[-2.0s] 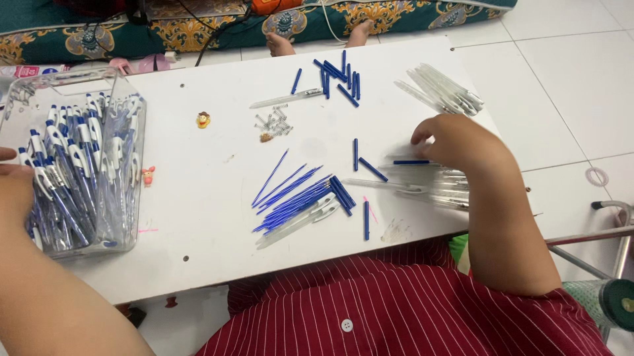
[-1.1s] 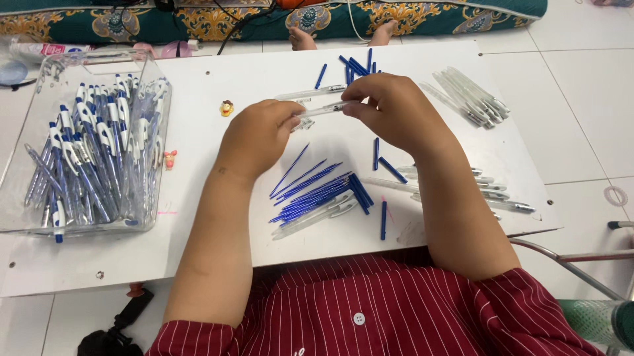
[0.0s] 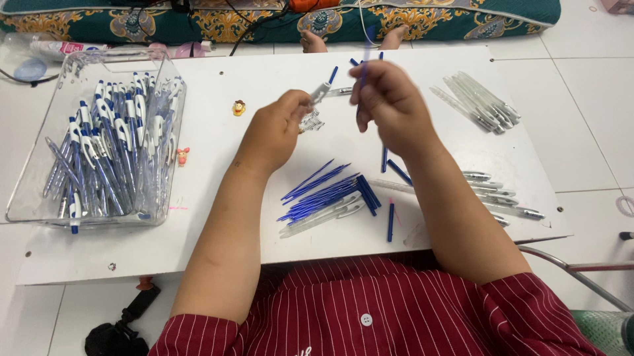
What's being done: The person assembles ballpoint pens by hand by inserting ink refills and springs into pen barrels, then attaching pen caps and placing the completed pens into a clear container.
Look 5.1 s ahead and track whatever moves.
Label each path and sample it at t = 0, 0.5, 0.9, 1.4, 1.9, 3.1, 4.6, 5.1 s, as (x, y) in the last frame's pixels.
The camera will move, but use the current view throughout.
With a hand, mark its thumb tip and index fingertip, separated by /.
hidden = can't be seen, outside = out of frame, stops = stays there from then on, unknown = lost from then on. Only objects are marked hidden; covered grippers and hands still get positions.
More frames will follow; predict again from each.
clear pen barrel with white clip: (313, 100) (326, 109) (311, 96) (313, 99) (309, 97) (323, 110) (300, 124) (296, 123)
thin blue ink refill: (365, 74) (383, 70) (305, 101) (307, 104) (304, 102) hidden (303, 124) (312, 126)
small metal spring: hidden hidden hidden hidden (329, 133) (354, 90) (364, 83) hidden
left hand: (301, 109)/(310, 104) (316, 117)/(321, 118) (301, 103)/(309, 101) (300, 105)/(307, 102) (299, 104)/(301, 103) (315, 117)/(324, 117) (285, 125)/(302, 122) (268, 125)/(288, 129)
right hand: (364, 87)/(352, 76) (368, 82)/(376, 72) (334, 116)/(319, 104) (333, 143)/(331, 137) (337, 129)/(333, 128) (357, 91)/(354, 85) (373, 89)/(362, 85) (386, 110)/(356, 101)

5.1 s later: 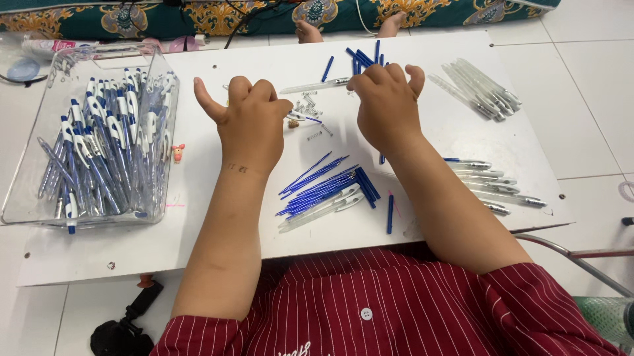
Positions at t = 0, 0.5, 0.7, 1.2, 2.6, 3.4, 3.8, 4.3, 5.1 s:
clear pen barrel with white clip: (292, 116) (244, 98) (248, 88) (305, 101) (290, 90) (292, 100) (288, 93) (306, 95) (321, 106)
thin blue ink refill: (307, 119) (308, 115) (308, 115) (308, 115) (323, 105) (336, 88) (306, 80) (322, 84) (337, 92)
short blue pen cap tube: (381, 157) (381, 157) (381, 157) (381, 157) (381, 157) (381, 157) (381, 157) (363, 111) (371, 63)
left hand: (264, 119)/(284, 122) (218, 114)/(244, 96) (228, 96)/(248, 83) (289, 104)/(304, 95) (284, 105)/(294, 97) (274, 110)/(287, 103) (275, 104)/(283, 96) (295, 107)/(307, 100) (310, 117)/(323, 111)
right hand: (383, 101)/(353, 92) (382, 101)/(349, 95) (357, 83)/(342, 86) (343, 91)/(331, 88) (350, 105)/(344, 106) (375, 78)/(361, 83) (377, 114)/(393, 114) (361, 93)/(353, 90) (393, 50)/(391, 47)

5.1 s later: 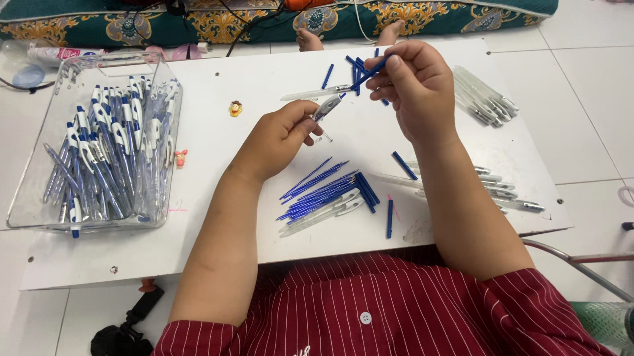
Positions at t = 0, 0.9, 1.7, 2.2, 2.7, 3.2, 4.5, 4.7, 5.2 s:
short blue pen cap tube: (369, 74) (352, 100) (344, 111) (341, 109) (345, 109) (346, 103) hidden hidden hidden
short blue pen cap tube: (441, 162) (441, 162) (441, 162) (441, 162) (441, 162) (441, 162) (441, 162) (441, 162) (427, 155)
left hand: (310, 123)/(323, 118) (308, 124)/(321, 122) (315, 129)/(326, 127) (311, 126)/(323, 123) (314, 128)/(325, 126) (313, 125)/(324, 121) (76, 130)/(48, 120) (111, 115)/(109, 98) (278, 125)/(286, 122)
right hand: (391, 59)/(389, 55) (359, 75)/(361, 106) (341, 99)/(346, 120) (350, 99)/(346, 106) (345, 89)/(354, 124) (349, 87)/(350, 111) (400, 84)/(404, 86) (424, 151)/(424, 139) (428, 168)/(423, 160)

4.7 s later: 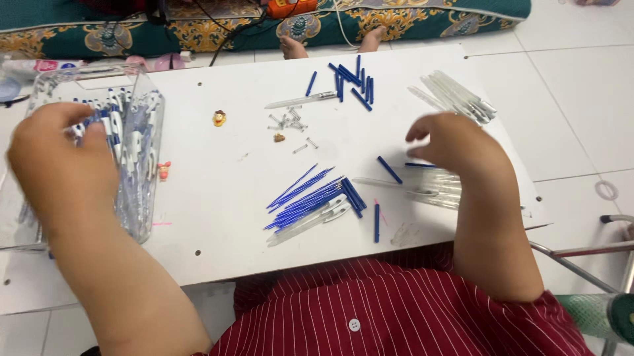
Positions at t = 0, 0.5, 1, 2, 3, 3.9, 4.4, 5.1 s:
clear pen barrel with white clip: hidden (418, 165) (351, 127) (292, 126) (297, 136) (279, 108) (312, 131) (293, 120)
thin blue ink refill: (292, 186) (292, 186) (292, 186) (292, 186) (292, 186) (330, 128) (358, 85) (321, 89)
small metal spring: (312, 142) (312, 142) (312, 142) (312, 142) (318, 131) hidden hidden hidden
left hand: (92, 127)/(89, 109) (265, 132)/(273, 129) (319, 136)/(316, 104) (282, 133)/(285, 122) (286, 142)/(293, 129) (274, 123)/(277, 117) (306, 143)/(310, 136) (290, 132)/(290, 127)
right hand: (410, 154)/(410, 142) (415, 170)/(410, 163) (368, 129)/(357, 121) (325, 143)/(320, 134) (328, 127)/(323, 127) (328, 125)/(324, 126) (342, 103)/(338, 105) (378, 128)/(378, 118)

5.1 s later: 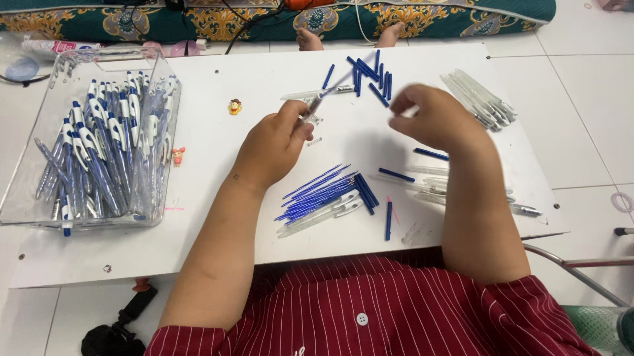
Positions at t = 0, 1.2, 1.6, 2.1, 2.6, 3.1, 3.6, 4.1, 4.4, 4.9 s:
clear pen barrel with white clip: (310, 109) (330, 122) (331, 124) (321, 120) (326, 124) (321, 119) (321, 121) (321, 125) (322, 127) (320, 122)
thin blue ink refill: (342, 78) (370, 82) (368, 83) (316, 124) (323, 126) hidden hidden hidden hidden hidden
short blue pen cap tube: (431, 154) hidden hidden (373, 102) (363, 99) (353, 100) (354, 103) (353, 111) (354, 113) (352, 106)
left hand: (307, 121)/(306, 116) (320, 136)/(321, 130) (325, 138)/(324, 128) (319, 135)/(315, 125) (322, 139)/(319, 127) (315, 127)/(315, 119) (316, 126)/(316, 121) (314, 131)/(313, 124) (314, 131)/(314, 124) (312, 129)/(314, 119)
right hand: (395, 121)/(396, 112) (365, 90)/(352, 86) (360, 93)/(348, 89) (377, 83)/(376, 85) (376, 81)/(370, 82) (365, 92)/(356, 90) (367, 101)/(354, 97) (364, 89)/(363, 126) (361, 84)/(365, 135) (365, 107)/(359, 99)

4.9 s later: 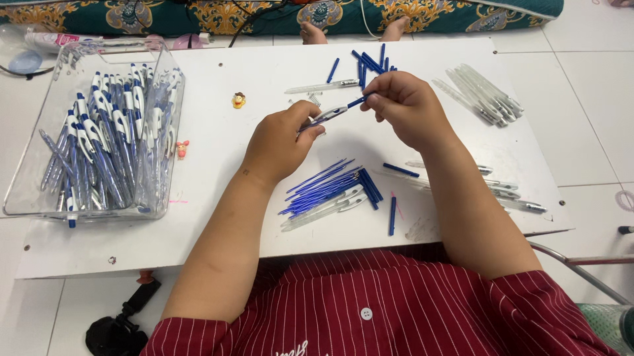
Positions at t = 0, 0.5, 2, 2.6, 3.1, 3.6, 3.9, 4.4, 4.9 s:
clear pen barrel with white clip: (325, 117) (325, 120) (321, 118) (321, 118) (324, 122) (329, 125) (329, 125) (334, 125) (143, 88)
short blue pen cap tube: (358, 101) (355, 108) (357, 105) (356, 105) (354, 112) (351, 119) (350, 120) hidden hidden
left hand: (317, 124)/(319, 114) (317, 126)/(318, 118) (310, 125)/(309, 120) (311, 125)/(311, 119) (313, 129)/(313, 122) (316, 133)/(317, 125) (318, 133)/(319, 125) (323, 136)/(324, 131) (147, 93)/(142, 82)
right hand: (371, 102)/(364, 94) (363, 98)/(358, 108) (378, 102)/(370, 101) (378, 100)/(368, 97) (368, 104)/(358, 103) (356, 107)/(352, 120) (345, 102)/(347, 127) (351, 93)/(355, 137) (411, 75)/(410, 101)

